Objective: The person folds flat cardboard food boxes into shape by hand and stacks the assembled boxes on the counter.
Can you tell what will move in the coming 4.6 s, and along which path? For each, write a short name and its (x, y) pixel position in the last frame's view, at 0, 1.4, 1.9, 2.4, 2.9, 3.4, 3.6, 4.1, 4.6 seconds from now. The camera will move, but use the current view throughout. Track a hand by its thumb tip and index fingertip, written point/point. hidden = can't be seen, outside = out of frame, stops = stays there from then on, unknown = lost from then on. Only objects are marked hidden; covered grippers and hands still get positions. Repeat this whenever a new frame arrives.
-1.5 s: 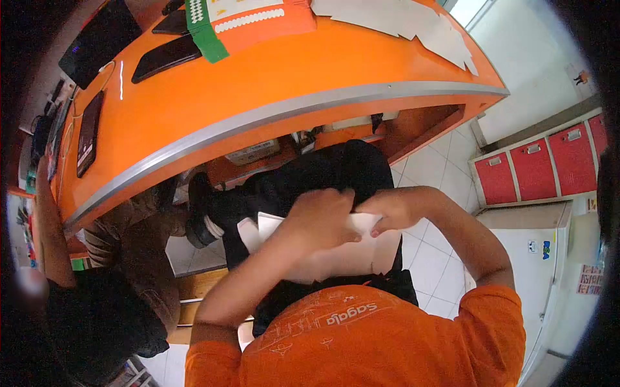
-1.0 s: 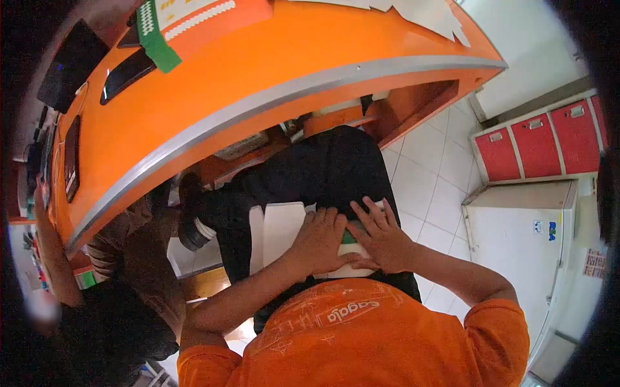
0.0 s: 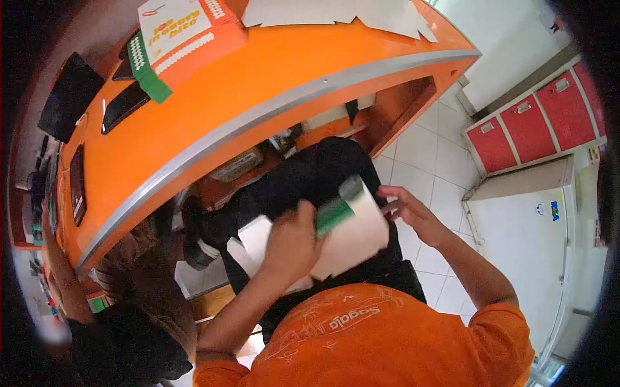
stack of flat cardboard box blanks: (325, 237) (367, 247) (366, 257) (367, 253) (345, 225) (300, 229) (309, 230) (322, 231) outside
left hand: (326, 231)/(308, 215) (334, 230)/(320, 231) (341, 267)/(312, 258) (344, 246)/(325, 244) (310, 224)/(307, 215) (273, 211)/(272, 198) (268, 240)/(260, 221) (273, 160)/(257, 105) (303, 209)/(276, 180)
right hand: (394, 220)/(377, 193) (338, 240)/(344, 224) (339, 236)/(354, 236) (337, 223)/(348, 221) (381, 181)/(403, 158) (315, 264)/(308, 210) (327, 245)/(340, 192) (384, 200)/(425, 110) (378, 60)/(335, 0)

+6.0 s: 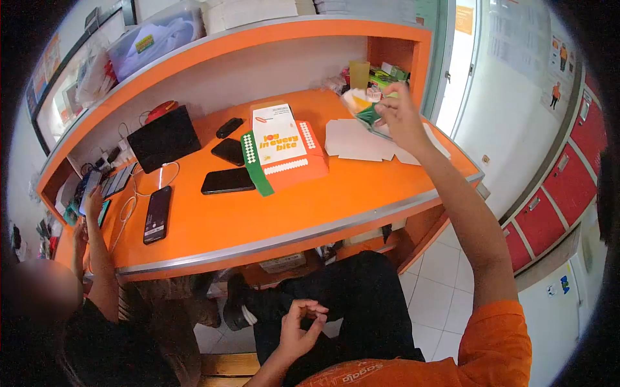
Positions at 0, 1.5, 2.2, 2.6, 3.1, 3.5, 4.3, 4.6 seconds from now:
printed cardboard food box: (373, 111) (314, 319) (320, 314) (277, 314) (265, 300) (265, 296) (271, 298) (268, 302)
left hand: (324, 316)/(315, 305) (297, 331)/(291, 319) (312, 347)/(314, 333) (246, 309)/(245, 313) (270, 318)/(264, 319) (281, 324)/(279, 309) (296, 325)/(293, 306) (296, 324)/(288, 305)
right hand: (378, 104)/(380, 107) (326, 327)/(314, 313) (325, 336)/(321, 320) (317, 314)/(323, 304) (293, 325)/(290, 310) (297, 325)/(296, 316) (298, 317)/(307, 313) (301, 323)/(303, 315)

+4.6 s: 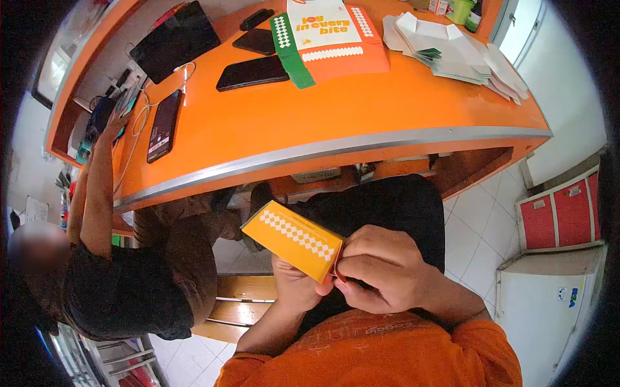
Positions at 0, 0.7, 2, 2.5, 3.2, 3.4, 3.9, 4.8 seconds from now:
printed cardboard food box: (295, 242) (324, 233) (332, 277) (332, 278) (330, 294) (320, 257) (308, 236) (287, 241)
left hand: (332, 279)/(323, 245) (337, 265)/(331, 256) (315, 273)/(326, 259) (325, 275)/(332, 255) (339, 336)/(353, 314) (347, 318)/(344, 284) (317, 232)/(323, 239) (329, 256)/(322, 242)
right hand: (339, 277)/(345, 270) (345, 263)/(340, 239) (344, 281)/(343, 268) (341, 285)/(343, 278) (361, 288)/(358, 278) (352, 237)/(354, 231) (344, 256)/(341, 246) (344, 260)/(345, 253)

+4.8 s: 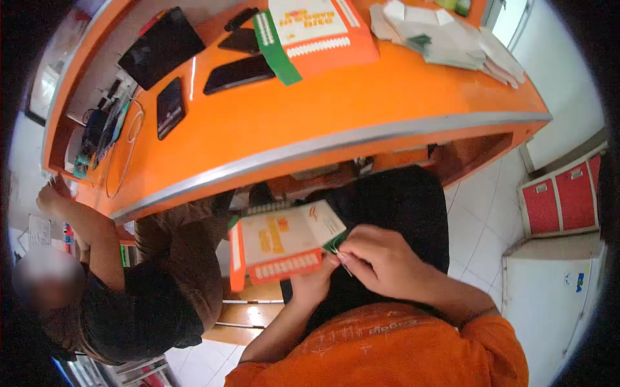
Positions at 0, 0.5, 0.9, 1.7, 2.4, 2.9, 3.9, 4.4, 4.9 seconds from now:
printed cardboard food box: (286, 242) (322, 218) (362, 284) (319, 4) (317, 28) (321, 9) (316, 10) stops
flat cardboard box blank: hidden hidden hidden hidden hidden hidden (436, 28) (445, 35) (448, 21)
left hand: (330, 255)/(322, 240) (360, 261)/(353, 243) (354, 306)/(353, 286) (243, 15)/outside (288, 37)/(273, 18) (300, 36)/(294, 8) unknown
right hand: (343, 260)/(345, 253) (355, 255)/(372, 245) (374, 297)/(345, 262) outside outside outside unknown

